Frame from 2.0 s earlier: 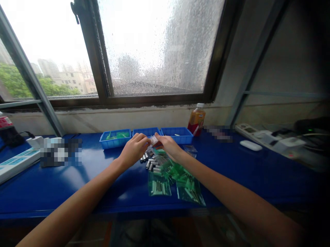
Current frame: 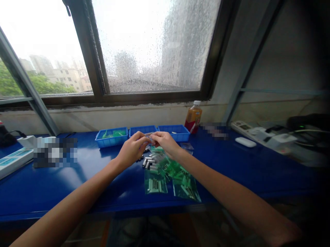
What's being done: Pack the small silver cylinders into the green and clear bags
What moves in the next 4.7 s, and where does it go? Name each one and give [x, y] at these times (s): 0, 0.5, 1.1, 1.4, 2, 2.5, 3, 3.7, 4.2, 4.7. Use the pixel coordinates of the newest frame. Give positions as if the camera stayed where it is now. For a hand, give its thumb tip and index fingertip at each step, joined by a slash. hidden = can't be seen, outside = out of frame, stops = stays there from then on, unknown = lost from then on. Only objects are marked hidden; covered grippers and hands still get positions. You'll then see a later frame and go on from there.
blue plastic tray: [174, 133] [174, 133] [171, 126] [167, 124] [167, 124] [167, 124] [167, 124] [167, 124] [167, 124] [174, 130]
small clear bag: [150, 139] [143, 134] [146, 143] [145, 143] [146, 143] [145, 143] [146, 146] [145, 146] stops
small clear bag: hidden hidden [167, 129] [167, 129] [165, 130] [145, 121] [140, 135] stops
pair of silver cylinders: hidden hidden [151, 134] [151, 134] [151, 134] [151, 134] [150, 134] [149, 134] [171, 126] hidden
left hand: [147, 143]/[151, 142] [141, 134]/[141, 137] [142, 143]/[143, 146] [142, 142]/[142, 145] [142, 144]/[143, 147] [141, 144]/[143, 147] [141, 147]/[143, 149] stops
right hand: [150, 133]/[150, 140] [152, 141]/[146, 137] [176, 137]/[175, 139] [171, 132]/[169, 133] [164, 131]/[164, 130] [147, 118]/[146, 119] [146, 135]/[141, 132] [151, 134]/[149, 137] [170, 124]/[170, 127] [180, 139]/[177, 142]

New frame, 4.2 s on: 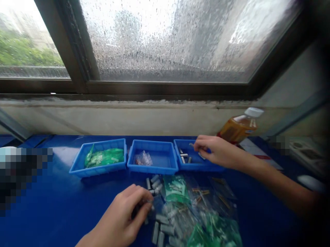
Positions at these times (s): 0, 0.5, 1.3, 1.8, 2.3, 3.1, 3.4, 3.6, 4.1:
blue plastic tray: [153, 157] [153, 157] [153, 158] [184, 159] [199, 163] stops
blue plastic tray: [196, 156] [206, 164] [202, 159] [196, 146] [139, 147] [148, 162] stops
pile of green and clear bags: [201, 220] [201, 220] [201, 220] [201, 220] [201, 220] outside outside [200, 246] outside
small clear bag: [156, 200] [156, 201] hidden hidden hidden [132, 198] [120, 184] stops
left hand: [149, 204]/[151, 208] [149, 201]/[151, 203] [142, 177]/[143, 177] [177, 169]/[177, 167] [164, 197]/[167, 191] [124, 194]/[127, 191] [114, 178]/[116, 177] [114, 180]/[115, 179] [114, 184]/[116, 181]
right hand: [198, 149]/[196, 152] [214, 180]/[205, 180] [209, 170]/[205, 167] [203, 155]/[199, 151] [142, 152]/[141, 151] outside/[192, 244] outside outside/[153, 219] [163, 181]/[166, 155]

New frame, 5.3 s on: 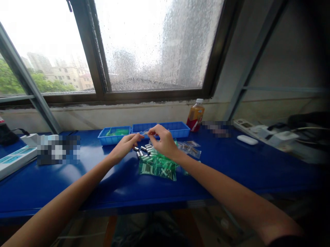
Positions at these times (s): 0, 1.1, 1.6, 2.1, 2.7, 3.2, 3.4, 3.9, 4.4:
small clear bag: [144, 136] [141, 144] [154, 129] hidden hidden hidden hidden hidden hidden
small silver cylinder: hidden hidden [142, 142] [140, 143] [143, 139] [150, 130] [156, 129] hidden hidden
small silver cylinder: hidden hidden hidden hidden hidden hidden [138, 153] [139, 147] [142, 141]
left hand: [141, 136]/[145, 139] [139, 142]/[140, 146] [140, 139]/[139, 146] [139, 139]/[138, 146] [143, 141]/[144, 138] [140, 146]/[142, 147] [138, 156]/[141, 154] [138, 146]/[140, 146] [142, 140]/[142, 138]
right hand: [150, 135]/[148, 137] [154, 135]/[153, 130] [154, 131]/[154, 129] unknown

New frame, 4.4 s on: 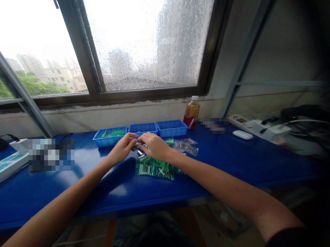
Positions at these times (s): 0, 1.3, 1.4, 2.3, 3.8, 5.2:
small silver cylinder: hidden [140, 152] [139, 148] [140, 140] hidden hidden
left hand: [137, 140]/[138, 138] [137, 151]/[138, 152] [137, 147]/[138, 149] [140, 144]/[140, 141] [137, 139]/[138, 145] [145, 151]/[142, 151]
right hand: [137, 146]/[139, 144] [152, 128]/[155, 129] [149, 132]/[151, 130] [141, 137]/[144, 141] [140, 142]/[142, 142] [150, 126]/[151, 129]

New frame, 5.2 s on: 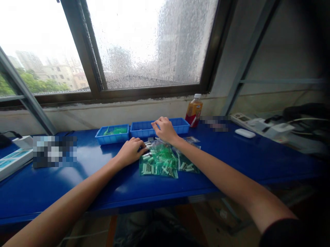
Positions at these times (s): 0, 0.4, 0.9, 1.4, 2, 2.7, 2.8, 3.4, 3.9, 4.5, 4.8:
small silver cylinder: [146, 148] [142, 141] [142, 135] [152, 127] hidden hidden hidden hidden hidden hidden hidden
small silver cylinder: hidden hidden hidden [147, 143] [141, 139] [142, 138] [141, 138] [154, 128] hidden hidden hidden
small silver cylinder: hidden hidden hidden hidden hidden hidden hidden [147, 144] [145, 143] [143, 139] [142, 138]
left hand: [147, 149]/[145, 149] [141, 139]/[141, 145] [141, 136]/[141, 140] [146, 143]/[148, 141] [139, 138]/[139, 144] [140, 137]/[141, 140] [139, 136]/[140, 142] [145, 148]/[146, 145] [143, 143]/[141, 146] [142, 139]/[142, 140] [141, 138]/[142, 143]
right hand: [152, 124]/[153, 127] [141, 144]/[142, 142] [142, 138]/[143, 136] [153, 128]/[154, 128] [148, 137]/[148, 133] [143, 140]/[144, 139] [143, 142]/[143, 139] [155, 128]/[155, 128] [149, 136]/[148, 134] [144, 139]/[145, 140] [143, 141]/[143, 138]

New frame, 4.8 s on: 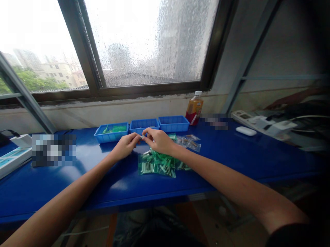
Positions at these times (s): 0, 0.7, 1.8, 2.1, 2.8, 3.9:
small silver cylinder: [142, 137] [156, 125] hidden hidden hidden hidden
small silver cylinder: hidden [145, 142] [143, 135] [152, 125] hidden hidden
small silver cylinder: hidden hidden hidden hidden [146, 141] [145, 131]
left hand: [141, 137]/[141, 142] [144, 143]/[143, 143] [142, 134]/[142, 140] [144, 139]/[145, 140] [145, 142]/[143, 142] [142, 136]/[143, 140]
right hand: [143, 139]/[143, 136] [155, 124]/[157, 125] [144, 139]/[144, 135] [153, 126]/[154, 127] [156, 121]/[155, 122] [148, 131]/[149, 131]

